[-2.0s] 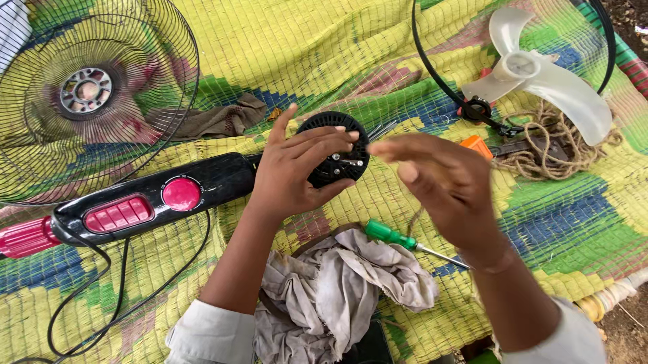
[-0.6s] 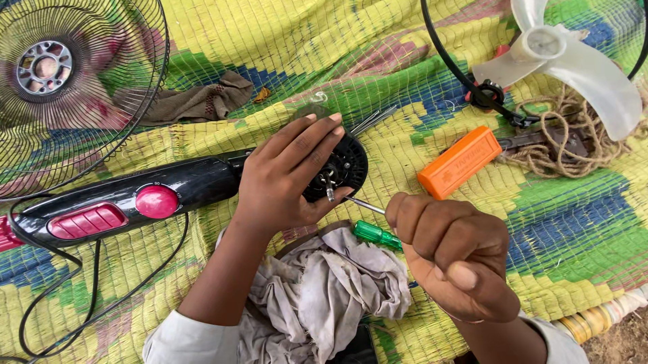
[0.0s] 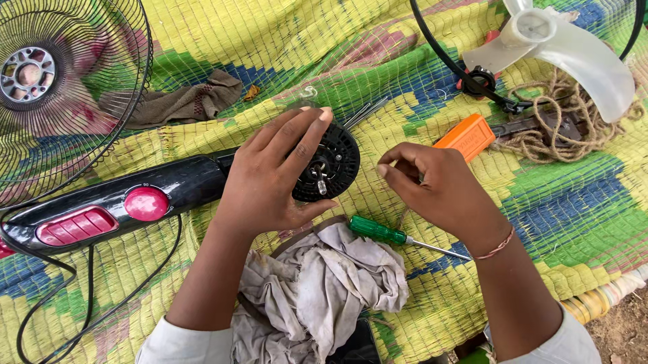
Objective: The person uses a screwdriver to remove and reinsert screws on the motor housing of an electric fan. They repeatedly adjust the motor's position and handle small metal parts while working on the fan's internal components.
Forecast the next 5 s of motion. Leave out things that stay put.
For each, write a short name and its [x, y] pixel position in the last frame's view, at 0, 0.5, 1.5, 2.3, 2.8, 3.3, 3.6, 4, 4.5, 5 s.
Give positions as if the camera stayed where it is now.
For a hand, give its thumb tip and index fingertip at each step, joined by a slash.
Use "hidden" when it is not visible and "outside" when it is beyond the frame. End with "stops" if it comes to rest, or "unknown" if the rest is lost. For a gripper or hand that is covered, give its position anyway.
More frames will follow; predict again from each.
black and pink fan body with motor: [197, 183] [196, 182] [161, 176] [166, 171] [162, 180] [172, 174] [170, 173] [165, 173] stops
steel screwdriver bit: [419, 215] [454, 223] [410, 234] stops
steel screwdriver bit: [358, 113] [358, 113] [358, 113] [361, 116] [338, 72] [329, 76] [344, 64] [299, 98] [271, 104] hidden
orange plastic tool case: [462, 142] [462, 142] [484, 183] [455, 156] stops
left hand: [338, 203]/[327, 111] [331, 193]/[323, 117] [310, 141]/[275, 90] [298, 143]/[279, 92] [293, 145]/[275, 96] [301, 153]/[286, 107] [298, 155]/[281, 105] stops
right hand: [388, 176]/[390, 172] [406, 194]/[415, 180] [394, 153]/[407, 148] [373, 109]/[377, 106] [383, 53]/[383, 43] [323, 90]/[329, 67] [342, 48]/[345, 35] [338, 75]/[333, 57] [287, 78]/[284, 82] [262, 115]/[264, 100]

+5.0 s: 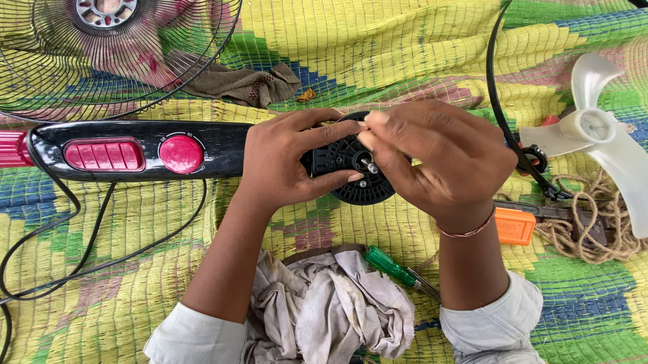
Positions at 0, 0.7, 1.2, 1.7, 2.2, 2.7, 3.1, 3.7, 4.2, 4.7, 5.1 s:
black and pink fan body with motor: [227, 150] [228, 152] [235, 165] [237, 153] [237, 146] [234, 151] [239, 149] [239, 148] [237, 148] [236, 149] [232, 150]
steel screwdriver bit: hidden hidden hidden [405, 101] [410, 106] [415, 112] [381, 137] [393, 126] [412, 119] [429, 107] hidden
left hand: [357, 179]/[357, 127] [360, 178]/[361, 124] [356, 156]/[359, 132] [355, 120]/[378, 101] [368, 132]/[373, 112] [376, 127]/[371, 106] [364, 125]/[363, 108] [366, 127]/[370, 112] [348, 124]/[373, 104] [357, 131]/[379, 110] [374, 172]/[382, 128]
right hand: [365, 132]/[381, 120] [409, 115]/[406, 121] [376, 142]/[361, 147] [380, 102]/[396, 88] [396, 114]/[389, 110] [393, 100]/[423, 81] [397, 125]/[371, 116] [407, 114]/[391, 95] [411, 108]/[407, 87] [435, 102]/[462, 54] [401, 171]/[412, 157]

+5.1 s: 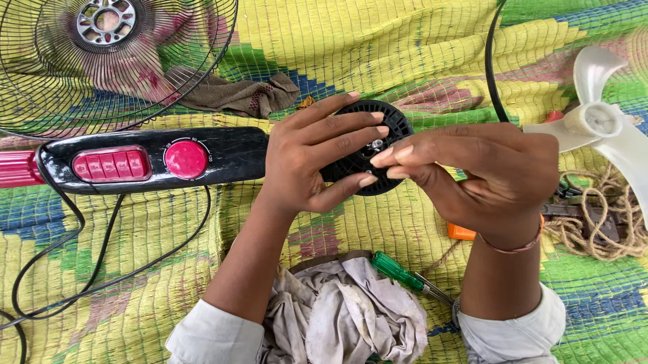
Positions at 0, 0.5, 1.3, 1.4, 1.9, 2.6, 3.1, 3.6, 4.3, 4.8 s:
black and pink fan body with motor: [235, 155] [235, 151] [236, 150] [237, 150] [236, 148] [235, 150] [236, 155] [245, 180] [244, 187] [232, 182]
steel screwdriver bit: hidden hidden hidden hidden [384, 121] [382, 123] [458, 141] hidden hidden hidden
left hand: [374, 170]/[380, 126] [368, 144]/[376, 120] [377, 164]/[371, 113] [378, 165]/[375, 115] [388, 157]/[375, 111] [386, 166]/[375, 116] [380, 173]/[376, 113] [375, 251]/[400, 198] [355, 257]/[366, 209] [330, 252]/[307, 225]
right hand: [401, 165]/[411, 150] [390, 155]/[398, 147] [379, 137]/[392, 126] [395, 130]/[391, 128] [379, 138]/[401, 109] [394, 140]/[395, 125] [451, 146]/[446, 101] [379, 135]/[382, 133] [365, 131]/[361, 125] [361, 116]/[365, 128]

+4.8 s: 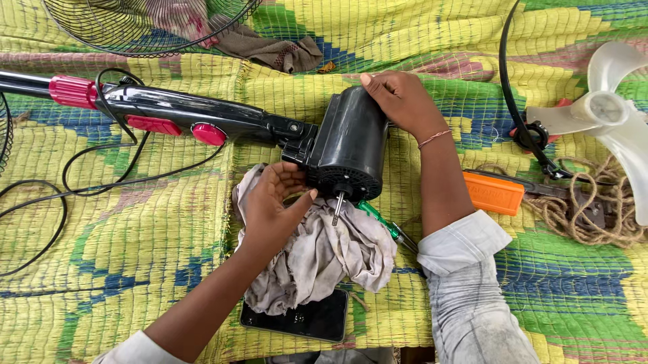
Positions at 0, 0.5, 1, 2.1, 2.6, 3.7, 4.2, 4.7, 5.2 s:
black and pink fan body with motor: [243, 121] [248, 121] [253, 120] [249, 126] [244, 97] [289, 123] [286, 97] [308, 101] [299, 102]
left hand: [316, 195]/[300, 169] [322, 174]/[301, 164] [322, 162]/[299, 160] [274, 114]/[283, 119] [308, 112]/[305, 69] [396, 154]/[373, 105] [394, 163]/[372, 112] [388, 158]/[373, 120] [371, 156]/[365, 129]
right hand: [362, 79]/[370, 97] [359, 79]/[367, 99] [375, 71]/[373, 97] [358, 116]/[402, 117] [414, 140]/[520, 41] [502, 170]/[617, 123] [483, 164]/[554, 120] [459, 149]/[496, 113] [453, 157]/[511, 110]

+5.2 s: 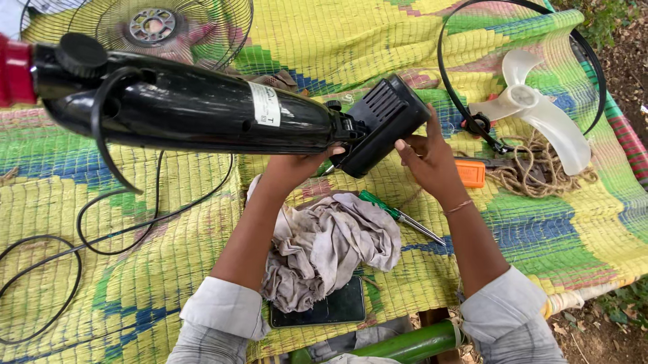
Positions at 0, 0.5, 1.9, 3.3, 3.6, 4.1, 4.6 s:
black and pink fan body with motor: [271, 119] [238, 117] [268, 183] [258, 135] [255, 132] [251, 134] [218, 121]
left hand: [339, 154]/[331, 133] [330, 124]/[301, 106] [343, 161]/[312, 116] [295, 124]/[285, 119] [290, 125]/[283, 121] [278, 128]/[290, 130] [243, 125]/[250, 125]
right hand: [400, 147]/[432, 107] [351, 181]/[384, 112] [385, 133]/[384, 121] [392, 154]/[394, 136] [438, 137]/[436, 121] [409, 140]/[409, 131] [392, 143]/[391, 132]

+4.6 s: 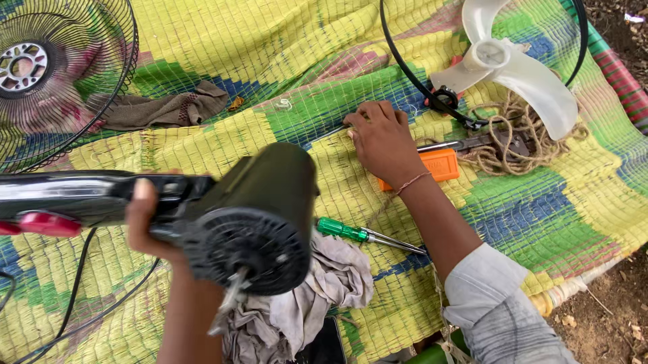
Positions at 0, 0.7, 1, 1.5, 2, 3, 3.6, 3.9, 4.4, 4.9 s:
black and pink fan body with motor: [101, 198] [67, 191] [140, 174] [155, 172] [135, 176] [139, 175] [143, 177] stops
steel screwdriver bit: [396, 241] [396, 241] [396, 241] [396, 241] [396, 241] [396, 241] [396, 241] [396, 248] [393, 244] [334, 236]
left hand: [138, 193]/[156, 180] [122, 190]/[123, 181] [214, 183]/[191, 169] [225, 177]/[203, 168] [197, 173]/[186, 168] [194, 169]/[189, 165] [183, 166]/[197, 168] [192, 167]/[189, 167] [203, 166]/[192, 162] [188, 165]/[203, 167]
right hand: [353, 136]/[349, 122] [351, 137]/[349, 129] [349, 142]/[348, 131] [353, 143]/[349, 138] [338, 153]/[339, 145] [436, 162]/[436, 151] [379, 237]/[382, 223] [373, 249]/[365, 233] [363, 242]/[366, 233] [341, 244]/[355, 223]

